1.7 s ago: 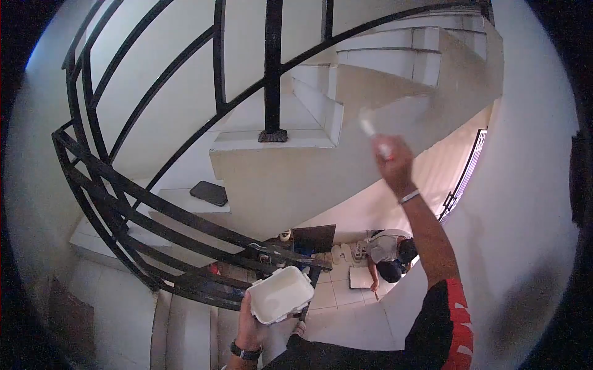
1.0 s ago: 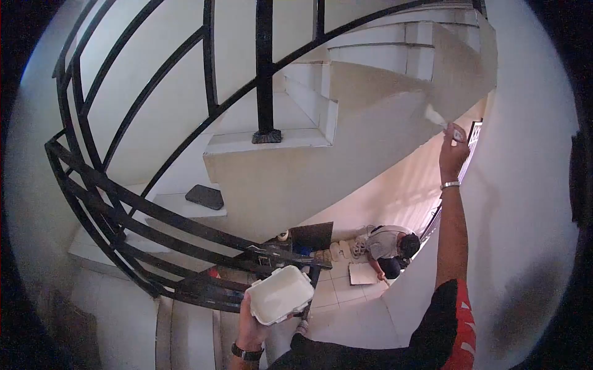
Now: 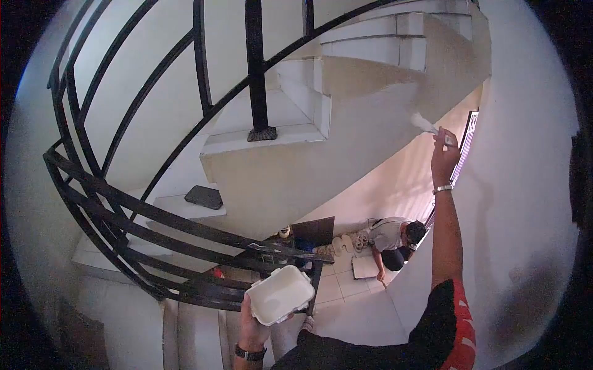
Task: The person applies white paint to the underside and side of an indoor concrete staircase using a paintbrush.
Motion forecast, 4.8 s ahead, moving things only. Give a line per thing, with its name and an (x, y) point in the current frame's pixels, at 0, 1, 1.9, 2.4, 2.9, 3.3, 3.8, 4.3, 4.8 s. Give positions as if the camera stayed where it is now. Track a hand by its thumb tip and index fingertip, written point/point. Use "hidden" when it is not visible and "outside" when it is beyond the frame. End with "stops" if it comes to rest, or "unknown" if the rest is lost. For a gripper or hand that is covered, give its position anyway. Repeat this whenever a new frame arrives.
white plastic paint container: (280, 295) (279, 293) (277, 294) (278, 297) (273, 299) (271, 295) (268, 298) stops
paintbrush: (431, 129) (429, 143) (387, 149) (354, 163) (303, 172) (400, 165) (283, 201) (356, 173) (314, 182)
left hand: (250, 288)/(272, 286) (244, 288)/(268, 280) (243, 293)/(264, 284) (243, 296)/(263, 286) (239, 299)/(257, 290) (239, 293)/(257, 285) (235, 298)/(252, 289) (233, 297)/(246, 287) (232, 299)/(247, 291)
right hand: (439, 130)/(438, 130) (435, 147)/(436, 143) (396, 154)/(397, 151) (352, 170)/(357, 166) (309, 182)/(310, 178) (402, 170)/(404, 166) (284, 210)/(285, 203) (362, 180)/(363, 175) (315, 191)/(317, 187)

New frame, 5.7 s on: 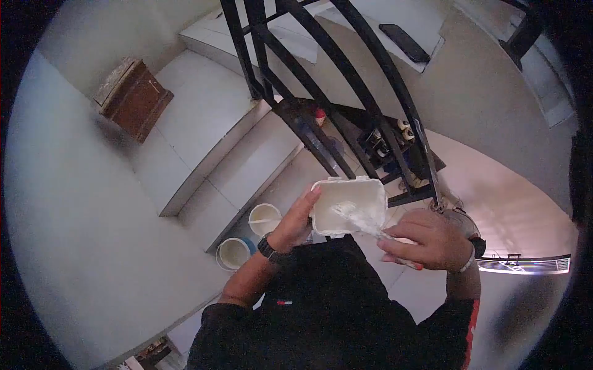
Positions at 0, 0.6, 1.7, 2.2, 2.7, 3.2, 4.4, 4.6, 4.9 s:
white plastic paint container: (348, 206) (367, 188) (402, 110) (408, 137) (376, 147) (382, 151) (376, 149) (371, 150) (362, 153)
paintbrush: (372, 229) (397, 195) (445, 131) (495, 154) (463, 105) (514, 165) (504, 151) (456, 97) (469, 82)
left hand: (318, 188)/(333, 183) (341, 167)/(352, 167) (382, 83)/(396, 98) (394, 101)/(405, 122) (354, 112)/(371, 131) (362, 116)/(380, 135) (359, 115)/(374, 133) (353, 118)/(368, 134) (343, 123)/(358, 138)
right hand: (391, 261)/(384, 244) (412, 221)/(408, 206) (467, 149)/(461, 146) (497, 186)/(498, 186) (450, 125)/(465, 118) (510, 181)/(513, 181) (499, 160)/(506, 160) (446, 109)/(454, 103) (466, 96)/(471, 92)

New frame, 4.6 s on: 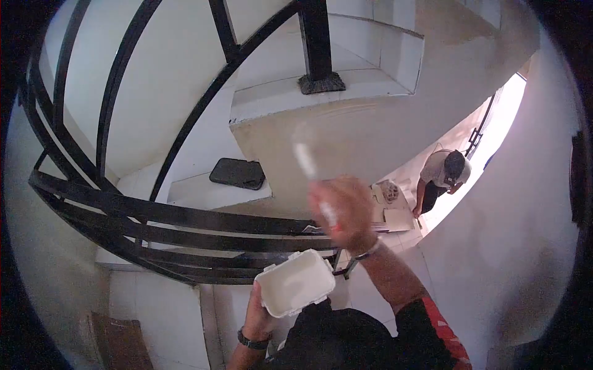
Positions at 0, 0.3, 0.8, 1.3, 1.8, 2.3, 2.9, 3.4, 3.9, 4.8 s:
white plastic paint container: (295, 283) (292, 286) (298, 290) (295, 288) (293, 287) (292, 287) (293, 287) (293, 290) (284, 294) (306, 302)
paintbrush: (313, 177) (308, 160) (451, 148) (274, 183) (444, 136) (279, 182) (412, 144) (298, 173) (306, 284) (328, 294)
left hand: (254, 280)/(279, 270) (253, 284)/(277, 276) (258, 283)/(281, 273) (253, 285)/(279, 275) (253, 282)/(279, 271) (252, 285)/(275, 274) (254, 286)/(279, 275) (254, 287)/(277, 276) (244, 293)/(267, 281) (271, 297)/(290, 286)
right hand: (315, 200)/(316, 189) (320, 178)/(320, 170) (459, 160)/(460, 156) (279, 202)/(276, 193) (459, 151)/(456, 142) (281, 206)/(273, 197) (423, 161)/(425, 153) (296, 193)/(296, 184) (323, 303)/(313, 284) (343, 306)/(337, 296)

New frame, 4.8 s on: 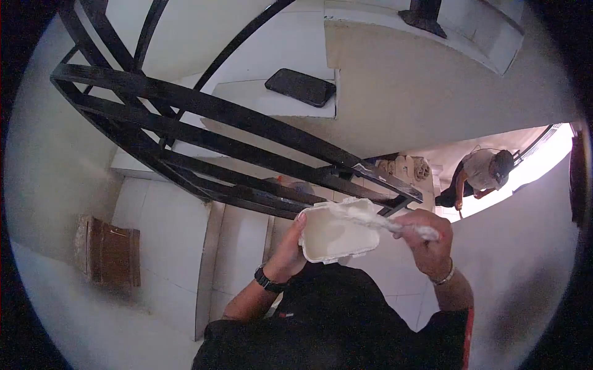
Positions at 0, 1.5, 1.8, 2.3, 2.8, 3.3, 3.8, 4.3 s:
white plastic paint container: (339, 231) (375, 172) (346, 178) (342, 185) (357, 189) (350, 190) (357, 191) (349, 193)
paintbrush: (382, 222) (496, 98) (437, 57) (461, 67) (501, 91) (472, 71) (523, 108) (398, 48)
left hand: (302, 212)/(325, 207) (324, 156)/(357, 152) (296, 170)/(330, 162) (291, 179)/(325, 167) (304, 177)/(339, 167) (302, 179)/(333, 168) (309, 177)/(341, 170) (301, 183)/(331, 173)
right hand: (394, 242)/(391, 228) (516, 128)/(510, 120) (435, 78)/(451, 68) (469, 91)/(476, 85) (493, 108)/(503, 101) (471, 102)/(479, 89) (528, 125)/(528, 120) (401, 77)/(406, 60)

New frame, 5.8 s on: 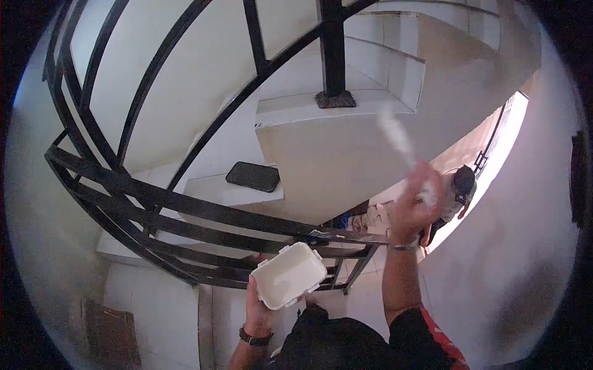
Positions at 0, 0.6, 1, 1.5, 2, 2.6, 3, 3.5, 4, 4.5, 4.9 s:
white plastic paint container: (288, 276) (286, 278) (289, 278) (292, 265) (297, 243) (308, 247) (314, 255) (283, 226) (275, 224) (277, 231) (277, 232)
paintbrush: (406, 153) (283, 174) (308, 245) (304, 267) (310, 246) (342, 229) (354, 236) (329, 194) (327, 177) (397, 182) (325, 181)
left hand: (246, 276)/(273, 262) (247, 277)/(272, 266) (249, 278)/(271, 266) (257, 257)/(276, 248) (263, 233)/(284, 229) (272, 240)/(292, 235) (274, 257)/(296, 245) (242, 229)/(269, 214) (230, 222)/(260, 214) (235, 223)/(261, 218) (236, 221)/(262, 217)
right hand: (414, 170)/(416, 165) (280, 190)/(280, 179) (321, 264)/(322, 242) (326, 288)/(310, 271) (330, 265)/(314, 250) (365, 210)/(361, 216) (391, 227)/(381, 229) (364, 200)/(354, 197) (360, 190)/(348, 184) (414, 201)/(409, 193) (335, 196)/(337, 185)

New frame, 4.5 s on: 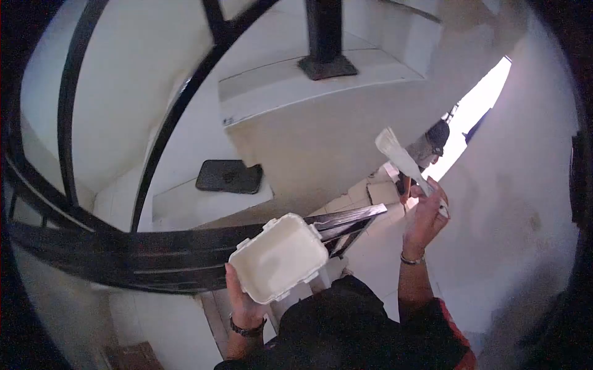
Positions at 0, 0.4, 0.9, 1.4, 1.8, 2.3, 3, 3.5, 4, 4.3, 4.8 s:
paintbrush: (410, 169) (332, 193) (420, 159) (314, 197) (433, 150) (333, 179) (460, 133) (325, 181) (430, 120) (469, 124) (293, 195)
right hand: (434, 192)/(425, 181) (349, 210)/(350, 196) (427, 179)/(429, 172) (325, 223)/(328, 204) (441, 167)/(444, 157) (334, 205)/(337, 193) (470, 147)/(469, 140) (330, 198)/(334, 182) (450, 133)/(444, 126) (480, 139)/(479, 130) (298, 219)/(301, 201)

